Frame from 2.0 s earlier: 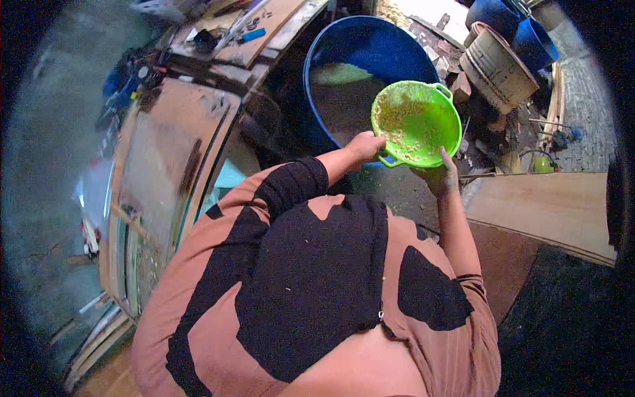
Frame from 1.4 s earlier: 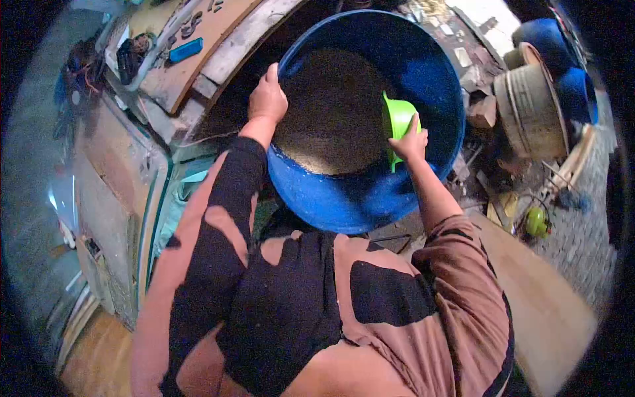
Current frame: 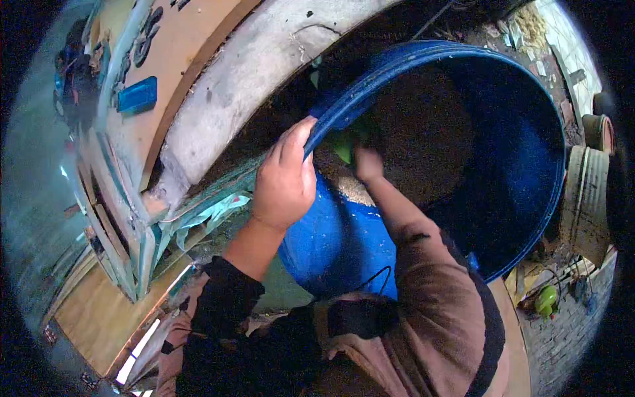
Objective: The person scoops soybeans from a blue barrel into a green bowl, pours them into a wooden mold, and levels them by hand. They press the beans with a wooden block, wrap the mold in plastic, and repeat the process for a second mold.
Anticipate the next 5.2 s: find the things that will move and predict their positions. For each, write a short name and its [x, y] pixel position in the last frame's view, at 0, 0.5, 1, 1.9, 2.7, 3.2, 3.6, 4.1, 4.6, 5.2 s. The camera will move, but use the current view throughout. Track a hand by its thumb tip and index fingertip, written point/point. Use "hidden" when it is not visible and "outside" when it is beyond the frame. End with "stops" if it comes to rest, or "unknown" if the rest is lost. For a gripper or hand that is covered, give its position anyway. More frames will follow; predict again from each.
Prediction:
green plastic bowl: [349, 142] [342, 140] [365, 136] [387, 179] outside [436, 337] outside outside [147, 362] [121, 327]
batch of soybeans: hidden hidden [365, 132] [383, 177] outside [426, 337] outside outside [143, 360] [115, 321]
left hand: [307, 153]/[308, 117] [311, 150]/[312, 117] [313, 146]/[313, 111] [311, 152]/[312, 114] outside [364, 317]/[375, 298] [305, 395]/[311, 379] [160, 390]/[169, 387] [152, 358]/[148, 349] [126, 337]/[120, 317]
right hand: [350, 163]/[357, 143] [333, 157]/[355, 147] [378, 149]/[382, 149] [426, 219]/[432, 182] unknown

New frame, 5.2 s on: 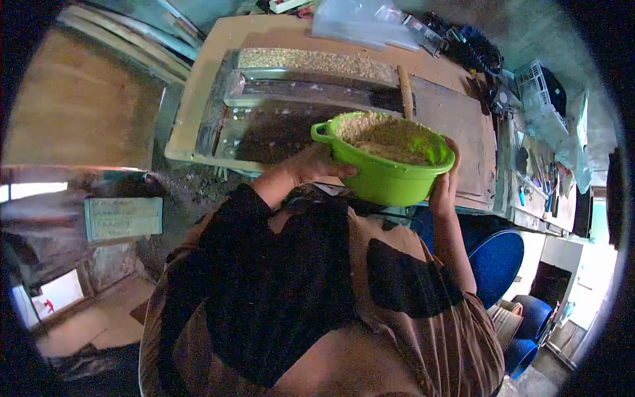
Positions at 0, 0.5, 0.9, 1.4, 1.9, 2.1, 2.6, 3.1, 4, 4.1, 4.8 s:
green plastic bowl: [388, 159] [370, 124] [364, 124] [349, 118] [311, 110] [293, 109] [251, 105] [264, 109] [357, 108] [355, 98] [270, 70]
batch of soybeans: [382, 138] [360, 95] [353, 87] [334, 81] [293, 70] [274, 71] [234, 69] [246, 68] [267, 57] stops
left hand: [355, 172]/[364, 142] [331, 132]/[347, 105] [333, 120]/[345, 102] [317, 103]/[328, 96] [273, 100]/[286, 88] [254, 105]/[268, 93] [214, 106]/[232, 91] [228, 112]/[246, 98] [295, 100]/[304, 79] [286, 82]/[300, 73] [238, 94]/[232, 77]
right hand: [443, 166]/[449, 136] [439, 141]/[446, 117] [426, 129]/[437, 111] [412, 113]/[424, 101] [374, 101]/[391, 85] [359, 99]/[373, 81] [305, 85]/[332, 67] [323, 97]/[347, 81] [406, 143]/[434, 108] [408, 145]/[437, 97] [274, 90]/[274, 82]

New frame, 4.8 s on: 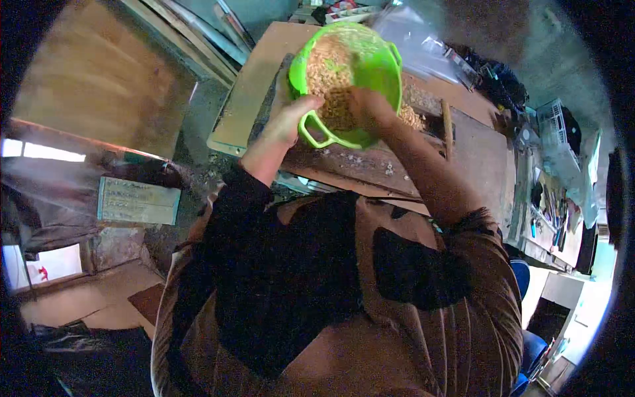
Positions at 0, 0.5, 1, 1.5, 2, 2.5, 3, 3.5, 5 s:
green plastic bowl: [346, 84] [289, 69] [273, 48] [234, 66] [233, 86] [233, 86] [230, 87] [231, 86] [337, 34]
batch of soybeans: [409, 117] [409, 117] [409, 117] [409, 117] [331, 95] [358, 96] [350, 96] [355, 98] [362, 106]
left hand: [316, 100]/[304, 82] [266, 76]/[267, 69] [253, 58]/[254, 55] [214, 79]/[217, 75] [212, 106]/[218, 99] [218, 113]/[218, 109] [211, 113]/[219, 112] [215, 114]/[217, 110] [323, 23]/[318, 28]
right hand: [344, 104]/[343, 96] [292, 54]/[277, 58] [324, 5]/[313, 8] [326, 47]/[318, 50] [315, 80]/[312, 79] [305, 92]/[304, 88] [302, 86]/[308, 81] [319, 99]/[327, 97] [408, 126]/[408, 122]

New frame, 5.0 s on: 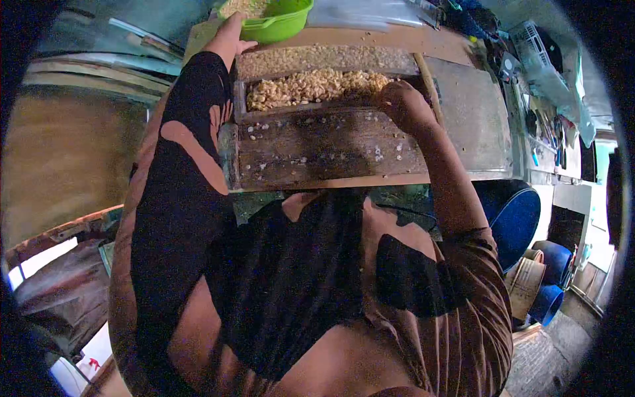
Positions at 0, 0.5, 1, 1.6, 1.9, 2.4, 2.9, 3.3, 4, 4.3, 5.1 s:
batch of soybeans: [322, 87] [317, 86] [331, 85] [331, 85] [331, 84] [324, 82] [321, 83] [319, 83] [314, 84] [314, 84] [298, 93]
left hand: [244, 11]/[242, 17] [292, 32]/[289, 23] [331, 101]/[332, 92] [322, 97]/[322, 96] [312, 96]/[316, 91] [306, 91]/[308, 83] [300, 94]/[301, 87] [297, 93]/[299, 83] [290, 91]/[295, 82] [289, 90]/[294, 83] [252, 81]/[254, 74]
right hand: [384, 99]/[382, 93] [371, 96]/[371, 93] [375, 94]/[373, 91] [353, 91]/[354, 89] [348, 93]/[348, 88] [333, 91]/[337, 86] [333, 88]/[336, 87] [329, 89]/[331, 87] [326, 88]/[325, 83] [325, 89]/[326, 86] [301, 83]/[299, 69]

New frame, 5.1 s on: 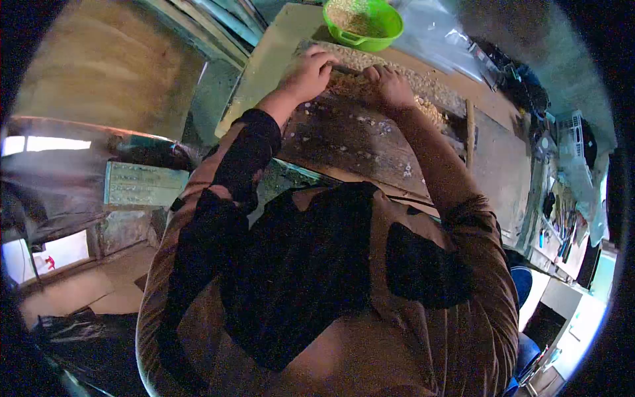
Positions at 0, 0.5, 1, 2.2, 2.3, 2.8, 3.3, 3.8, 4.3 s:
batch of soybeans: [362, 91] [353, 87] [358, 90] [351, 84] [352, 85] [358, 89] [354, 85] [355, 85] [360, 86]
left hand: [330, 63]/[334, 58] [325, 87]/[322, 82] [330, 96]/[331, 90] [324, 84]/[322, 76] [324, 83]/[324, 75] [321, 84]/[322, 78] [316, 94]/[318, 86] [326, 97]/[327, 88] [339, 96]/[339, 88]
right hand: [368, 84]/[371, 72] [354, 80]/[364, 65] [368, 89]/[372, 87] [341, 71]/[344, 57] [343, 69]/[348, 57] [371, 94]/[373, 89] [369, 93]/[370, 92] [369, 91]/[367, 88] [366, 93]/[360, 89]

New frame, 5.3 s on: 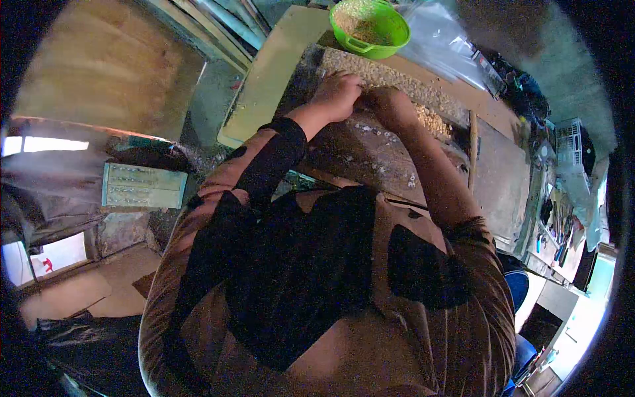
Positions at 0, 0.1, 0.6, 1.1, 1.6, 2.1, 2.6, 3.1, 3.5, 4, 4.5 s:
left hand: [351, 93]/[354, 90] [349, 94]/[354, 89] [340, 102]/[340, 95] [358, 101]/[351, 94] [351, 94]/[352, 93] [349, 85]/[350, 83] [341, 81]/[345, 76] [336, 94]/[334, 86] [338, 93]/[337, 86] [332, 93]/[332, 87] [343, 97]/[339, 89]
right hand: [366, 101]/[366, 94] [362, 102]/[363, 94] [367, 96]/[370, 94] [370, 94]/[370, 91] [372, 93]/[374, 89] [370, 93]/[372, 85] [363, 92]/[365, 86] [364, 88]/[368, 86] [365, 88]/[368, 83] [360, 88]/[358, 83] [358, 96]/[355, 90]

